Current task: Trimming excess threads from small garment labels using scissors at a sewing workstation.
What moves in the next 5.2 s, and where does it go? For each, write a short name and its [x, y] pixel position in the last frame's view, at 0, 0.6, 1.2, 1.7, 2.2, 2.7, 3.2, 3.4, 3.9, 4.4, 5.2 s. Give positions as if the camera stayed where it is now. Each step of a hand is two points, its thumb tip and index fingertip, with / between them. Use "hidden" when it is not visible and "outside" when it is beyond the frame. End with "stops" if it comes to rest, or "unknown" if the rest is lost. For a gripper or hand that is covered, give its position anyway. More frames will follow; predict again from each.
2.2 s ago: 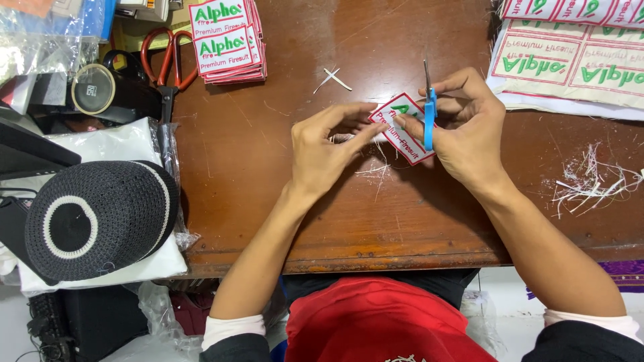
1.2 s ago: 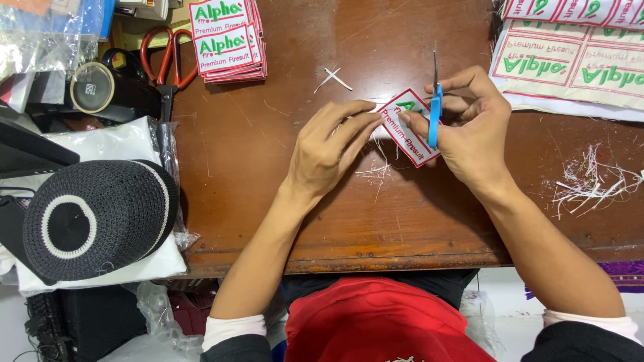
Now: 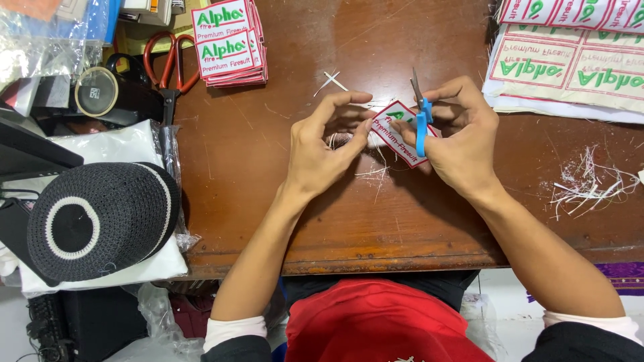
small blue-handled scissors: [424, 111] [443, 102] [392, 146] [386, 146] [382, 144] [387, 146] [382, 147] [384, 146] [424, 111] [424, 109] [429, 112]
red-bordered Alpha garment label: [404, 133] [384, 111] [380, 104] [384, 107] [383, 105] [367, 91] [359, 69] [361, 67] [368, 76] [395, 127] [399, 127]
left hand: [370, 126]/[366, 100] [356, 114]/[352, 95] [351, 110]/[346, 83] [348, 111]/[341, 87] [347, 108]/[338, 92] [344, 107]/[333, 83] [355, 111]/[341, 87] [357, 111]/[344, 91] [357, 114]/[335, 79] [365, 121]/[364, 106] [371, 125]/[369, 117]
right hand: [393, 126]/[429, 104] [403, 114]/[441, 95] [379, 178]/[386, 168] [373, 177]/[379, 159] [368, 175]/[374, 153] [376, 177]/[382, 162] [371, 177]/[377, 167] [372, 176]/[377, 166] [391, 134]/[415, 113] [392, 128]/[425, 99] [396, 122]/[431, 99]

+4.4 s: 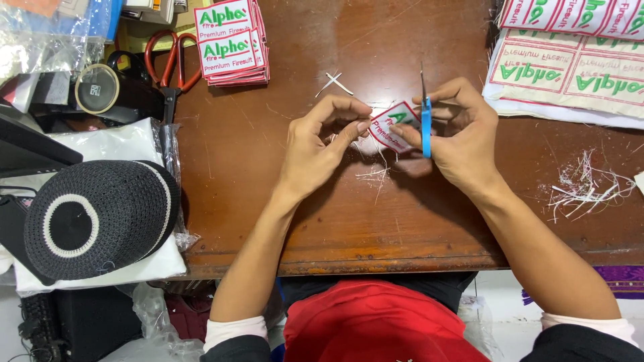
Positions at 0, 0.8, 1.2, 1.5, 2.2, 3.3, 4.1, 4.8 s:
small blue-handled scissors: [426, 111] [430, 114] [446, 128] [399, 151] [397, 146] [430, 104] [387, 147] [393, 145]
red-bordered Alpha garment label: [396, 128] [401, 128] [389, 115] [380, 118] [376, 117] [385, 132] [373, 110] [377, 115]
left hand: [367, 121]/[367, 106] [373, 126]/[371, 118] [359, 116]/[356, 113] [359, 112]/[354, 106] [355, 116]/[350, 108] [369, 130]/[360, 91] [356, 111]/[348, 86] [359, 120]/[353, 99]
right hand: [394, 129]/[426, 101] [397, 123]/[433, 101] [407, 154]/[445, 125] [386, 186]/[400, 172] [384, 186]/[393, 165] [398, 130]/[433, 105] [374, 177]/[383, 168] [376, 188]/[374, 157]

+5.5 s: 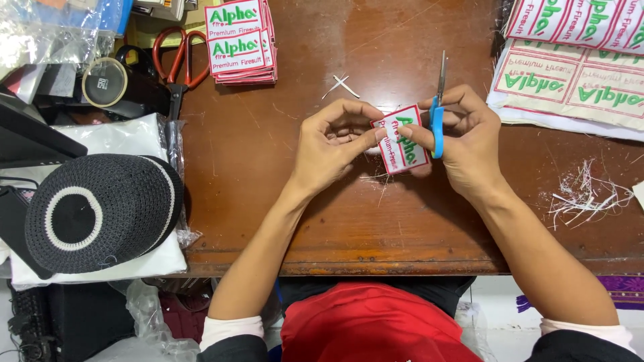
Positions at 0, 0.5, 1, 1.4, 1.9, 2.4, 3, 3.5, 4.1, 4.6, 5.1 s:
small blue-handled scissors: [438, 106] [430, 115] [426, 115] [427, 113] [423, 118] [419, 123] [420, 122] [471, 113] [397, 152] stops
red-bordered Alpha garment label: [401, 140] [406, 140] [407, 141] [405, 140] [406, 143] [406, 145] [409, 144] [401, 127] [395, 111] [391, 109] [391, 108]
left hand: [389, 132]/[380, 110] [385, 133]/[389, 126] [386, 129]/[386, 123] [375, 122]/[380, 118] [385, 131]/[387, 119] [386, 134]/[388, 130] [387, 133]/[384, 132] [376, 124]/[371, 119] [362, 112]/[362, 112] stops
right hand: [400, 127]/[426, 104] [402, 134]/[429, 107] [404, 128]/[428, 104] [403, 127]/[428, 104] [399, 132]/[423, 109] [400, 139]/[422, 114] [397, 143]/[423, 116] [425, 124]/[469, 100] [386, 184]/[391, 176] [386, 179]/[399, 178] [386, 180]/[400, 178]

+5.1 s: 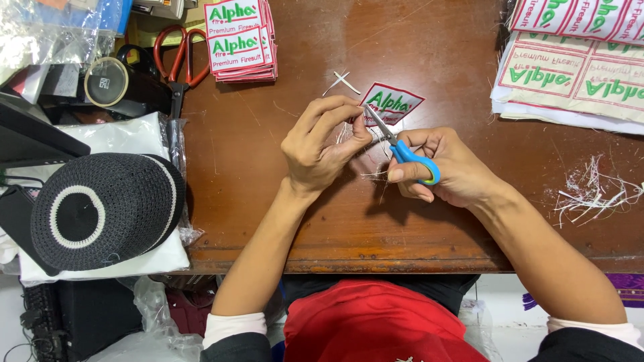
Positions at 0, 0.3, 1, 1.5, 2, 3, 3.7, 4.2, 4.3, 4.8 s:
small blue-handled scissors: [399, 149] [404, 160] [404, 153] [407, 152] [407, 152] [406, 153] [403, 159] [403, 158] [397, 177] [472, 117]
red-bordered Alpha garment label: [389, 106] [384, 98] [405, 107] [406, 111] [406, 110] [404, 111] [403, 113] [403, 113] [400, 112] [403, 128]
left hand: [359, 110]/[362, 112] [349, 103]/[345, 101] [366, 110]/[352, 82] [365, 113]/[350, 89] [362, 113]/[341, 100] [360, 116]/[330, 107] [358, 114]/[326, 105] [359, 115]/[328, 107] [356, 112]/[328, 106] [369, 125]/[359, 105]
right hand: [386, 178]/[400, 177] [394, 199]/[402, 182] [393, 188]/[403, 178] [404, 184]/[400, 178] [403, 185]/[401, 177] [403, 189]/[404, 177] [398, 201]/[400, 183] [396, 199]/[403, 182] [397, 224]/[399, 199] [425, 125]/[467, 100]

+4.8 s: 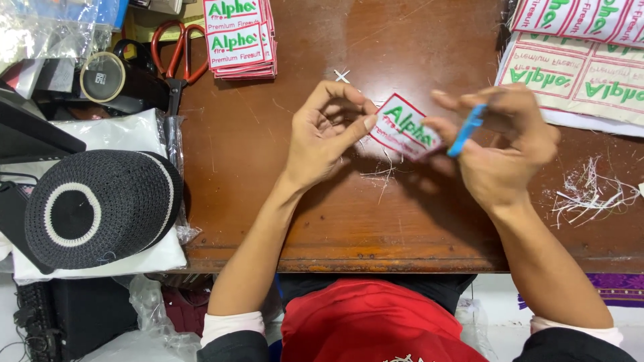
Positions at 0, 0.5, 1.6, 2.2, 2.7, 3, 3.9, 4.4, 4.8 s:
small blue-handled scissors: [475, 116] [436, 106] [434, 107] [432, 114] [433, 114] [433, 115] [400, 148] stops
red-bordered Alpha garment label: [406, 127] [404, 143] [403, 153] [405, 149] [407, 146] [405, 144] [391, 123] stops
left hand: [371, 123]/[362, 103] [355, 104]/[358, 94] [387, 126]/[393, 120] [390, 130]/[389, 125] [386, 123]/[388, 117] [385, 129]/[387, 124] [369, 108]/[366, 104] stops
right hand: [428, 124]/[470, 99] [402, 138]/[434, 122] [398, 130]/[423, 116] [402, 125]/[426, 115] [405, 127]/[433, 109] [404, 126]/[433, 109] [389, 180]/[401, 175] [388, 178]/[399, 172] [389, 182]/[400, 168]

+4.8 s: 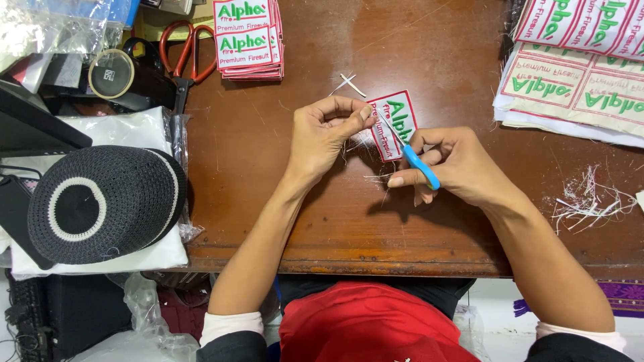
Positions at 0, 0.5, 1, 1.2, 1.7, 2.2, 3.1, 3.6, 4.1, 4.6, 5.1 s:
small blue-handled scissors: [406, 150] [452, 106] [458, 99] [451, 105] [446, 107] [438, 115] [455, 138] [408, 154] [409, 157] [409, 158] [429, 149]
red-bordered Alpha garment label: [392, 125] [408, 147] [413, 134] [406, 143] [411, 153] [409, 153] [397, 135] [384, 134] [373, 140] [367, 148] [368, 148]
left hand: [373, 111]/[369, 105] [385, 131]/[383, 128] [370, 140]/[373, 124] [388, 132]/[386, 106] [398, 134]/[399, 128] [395, 133]/[394, 126] [377, 120]/[372, 118] [374, 120]/[371, 119] [371, 125]/[370, 127] [369, 131]/[368, 134] [359, 132]/[362, 129]
right hand: [394, 186]/[404, 172] [414, 133]/[446, 116] [421, 121]/[456, 112] [413, 128]/[445, 119] [411, 128]/[437, 114] [403, 131]/[424, 118] [435, 183]/[451, 162] [400, 191]/[409, 181] [402, 195]/[409, 182] [403, 198]/[414, 181] [416, 190]/[425, 169]

